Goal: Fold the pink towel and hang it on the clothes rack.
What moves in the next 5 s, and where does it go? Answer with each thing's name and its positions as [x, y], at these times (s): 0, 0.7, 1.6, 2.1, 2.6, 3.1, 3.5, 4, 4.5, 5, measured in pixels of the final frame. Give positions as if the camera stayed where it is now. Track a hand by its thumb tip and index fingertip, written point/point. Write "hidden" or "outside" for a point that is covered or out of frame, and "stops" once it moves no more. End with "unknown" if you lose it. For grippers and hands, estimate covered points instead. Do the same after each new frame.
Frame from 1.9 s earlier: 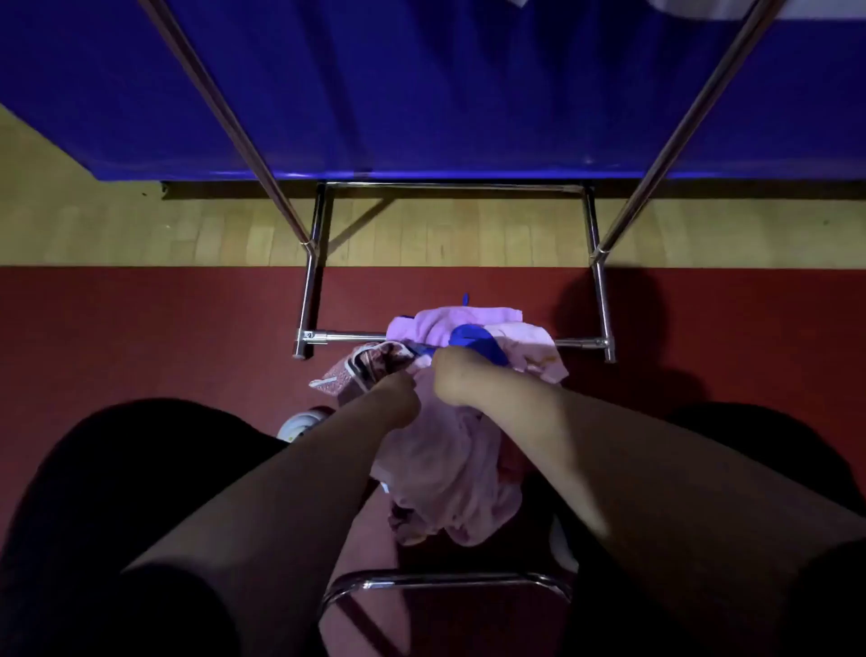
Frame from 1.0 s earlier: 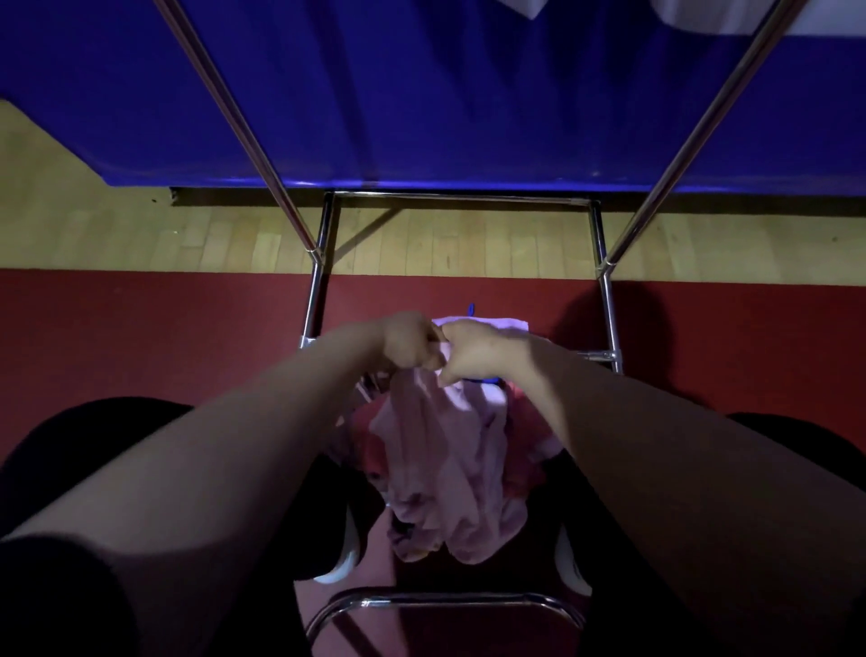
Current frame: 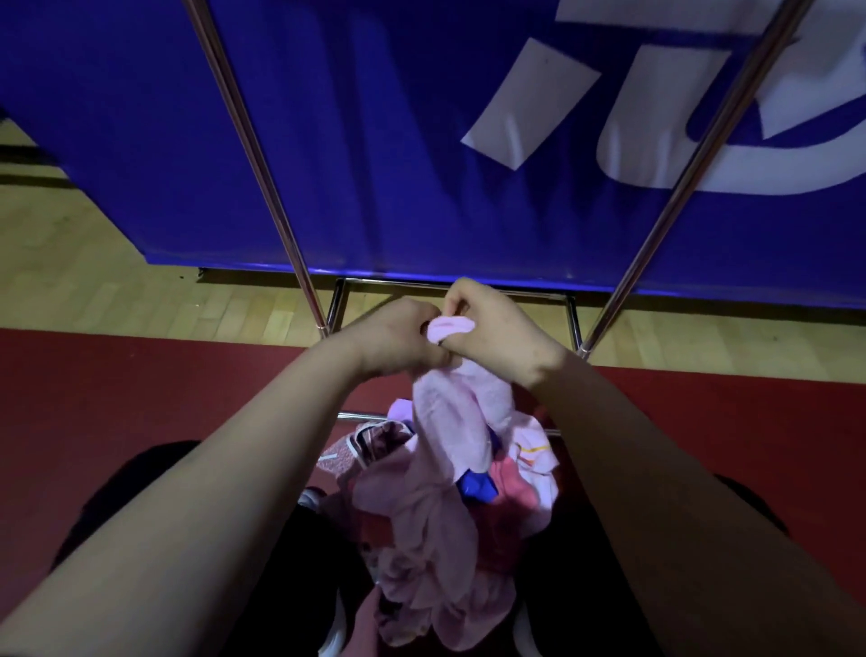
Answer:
light pink towel: [440, 461] [423, 435] [421, 393] [431, 371] [478, 358] [545, 306] [483, 287] [501, 280] [530, 324] [470, 268]
left hand: [453, 361]/[446, 345] [456, 312]/[436, 307] [340, 238]/[338, 257] [337, 154]/[326, 171] outside outside outside outside [360, 54]/[353, 65] outside
right hand: [434, 334]/[443, 321] [451, 300]/[451, 295] [463, 316]/[485, 322] [547, 181]/[535, 185] outside outside outside outside [655, 20]/outside [633, 63]/[692, 57]

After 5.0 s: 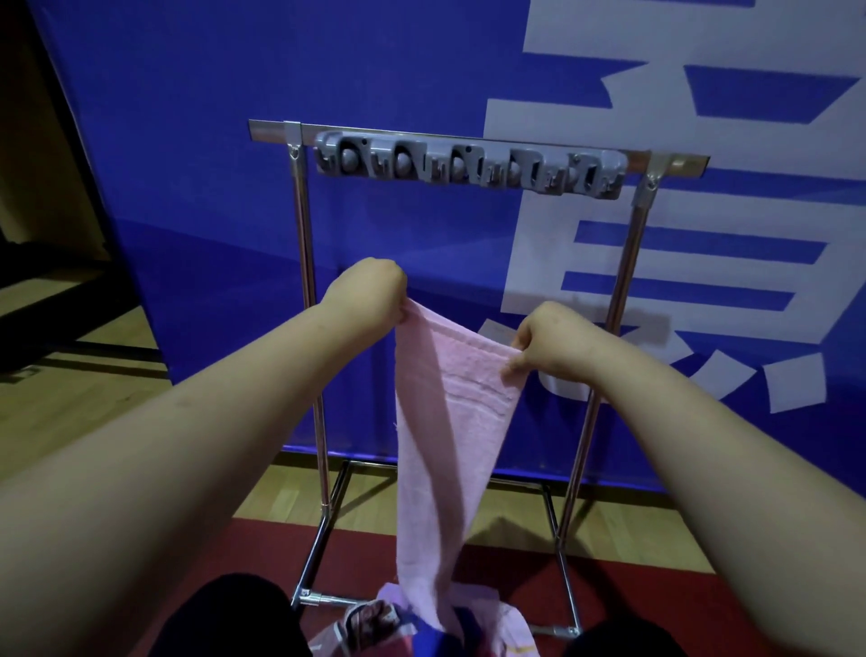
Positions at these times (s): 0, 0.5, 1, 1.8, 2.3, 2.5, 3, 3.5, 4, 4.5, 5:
light pink towel: [442, 447] [440, 444] [461, 466] [445, 462] [453, 464] [457, 471] [446, 459] [443, 444] [438, 443] [411, 428] [441, 460]
left hand: [386, 309]/[383, 311] [413, 307]/[379, 304] [427, 339]/[461, 331] [457, 325]/[463, 312] [452, 309]/[464, 278] [460, 343]/[446, 332] [467, 338]/[460, 336] [448, 423]/[459, 409] [435, 457]/[429, 461] [452, 371]/[440, 380] [483, 380]/[474, 364]
right hand: [501, 371]/[521, 372] [518, 310]/[524, 320] [534, 311]/[509, 317] [466, 309]/[467, 305] [496, 300]/[482, 293] [503, 310]/[487, 306] [460, 344]/[472, 335] [452, 273]/[464, 288] [523, 261]/[532, 283] [525, 359]/[526, 350] [444, 320]/[433, 336]

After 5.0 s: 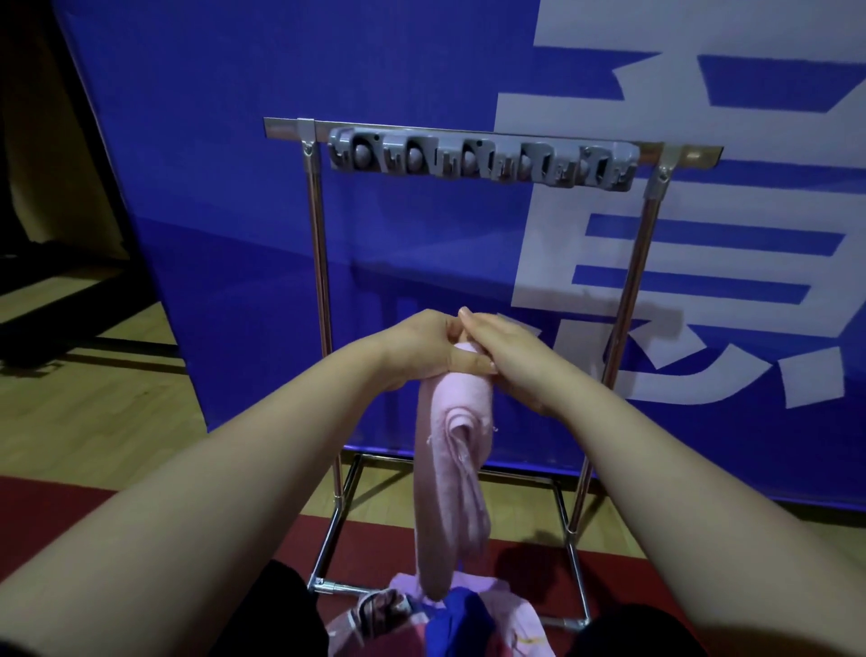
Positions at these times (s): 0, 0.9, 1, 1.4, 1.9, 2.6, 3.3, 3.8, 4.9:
light pink towel: [453, 447] [461, 439] [466, 438] [438, 395] [436, 382] [409, 357] [375, 372] [362, 337] [328, 217]
left hand: [495, 369]/[486, 355] [477, 364]/[464, 383] [464, 351]/[470, 386] [459, 344]/[464, 350] [436, 326]/[434, 279] [389, 305]/[383, 292] [386, 263]/[377, 252] [340, 247]/[338, 240] [282, 111]/[283, 98]
right hand: [457, 310]/[445, 327] [454, 357]/[445, 328] [462, 345]/[452, 319] [478, 331]/[459, 308] [445, 287]/[435, 264] [424, 281]/[417, 259] [400, 280]/[375, 261] [380, 242]/[367, 207] [350, 121]/[337, 107]

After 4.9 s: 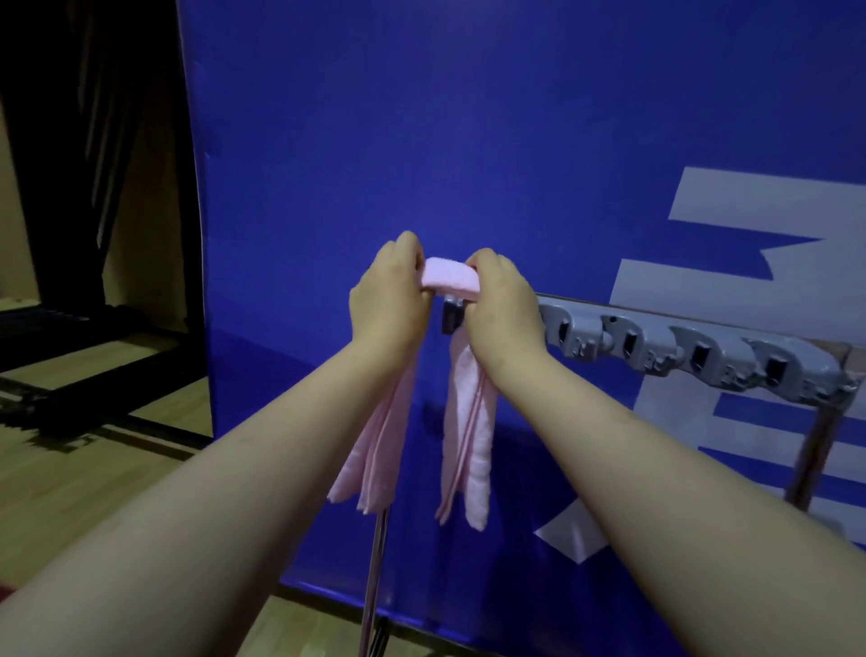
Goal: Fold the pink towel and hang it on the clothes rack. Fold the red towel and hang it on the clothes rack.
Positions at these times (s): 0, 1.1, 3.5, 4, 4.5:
light pink towel: [440, 400] [433, 437] hidden hidden [480, 641]
left hand: [408, 281]/[412, 269] [433, 346]/[426, 356] unknown
right hand: [482, 298]/[469, 281] [475, 367]/[480, 330] unknown

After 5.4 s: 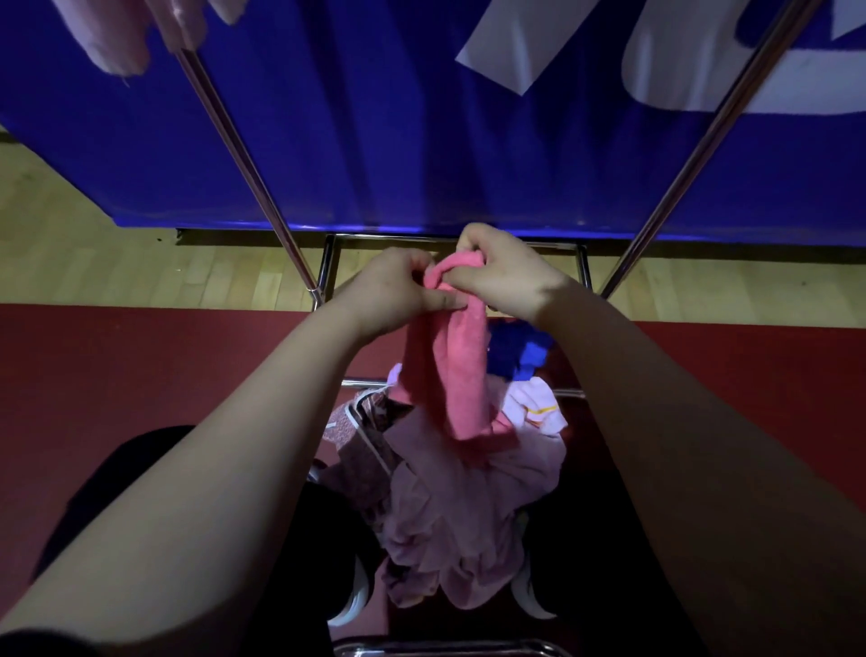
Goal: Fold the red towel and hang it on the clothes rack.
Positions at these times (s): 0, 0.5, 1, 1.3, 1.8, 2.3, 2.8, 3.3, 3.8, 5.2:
coral red towel: [453, 359] [433, 322] [455, 321] [456, 329] [425, 278] [456, 309] [427, 269] [447, 259] [504, 175] [751, 429]
left hand: [471, 302]/[443, 297] [413, 248]/[410, 238] [383, 283]/[392, 256] [470, 294]/[460, 268] [422, 187]/[433, 186] [458, 263]/[456, 241] [354, 107]/[366, 139] [381, 146]/[323, 128] unknown
right hand: [446, 275]/[460, 266] [457, 324]/[460, 301] [494, 264]/[482, 269] [430, 271]/[447, 253] [458, 290]/[468, 289] [447, 244]/[458, 225] [501, 290]/[499, 287] [595, 99]/[580, 96] unknown

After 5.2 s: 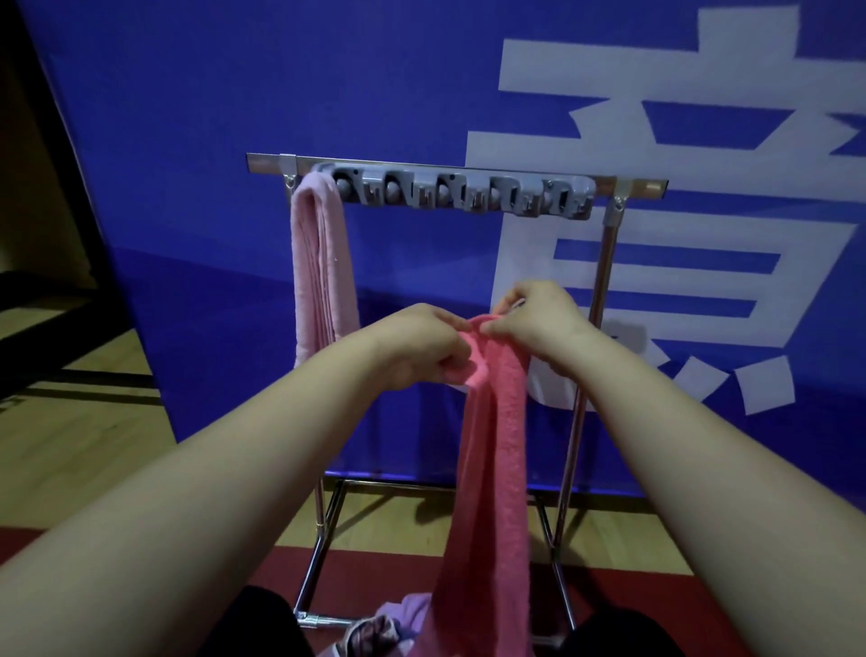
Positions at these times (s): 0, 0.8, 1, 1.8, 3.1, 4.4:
coral red towel: [490, 488] [446, 489] [447, 490] [449, 461] [447, 472] [455, 474]
left hand: [453, 365]/[484, 350] [447, 334]/[454, 332] [458, 335]/[453, 342] [410, 292]/[395, 297] [438, 330]/[461, 321] [429, 322]/[436, 314]
right hand: [485, 328]/[495, 322] [445, 343]/[442, 306] [470, 329]/[455, 311] [531, 309]/[519, 304] [483, 322]/[472, 322] [483, 320]/[472, 313]

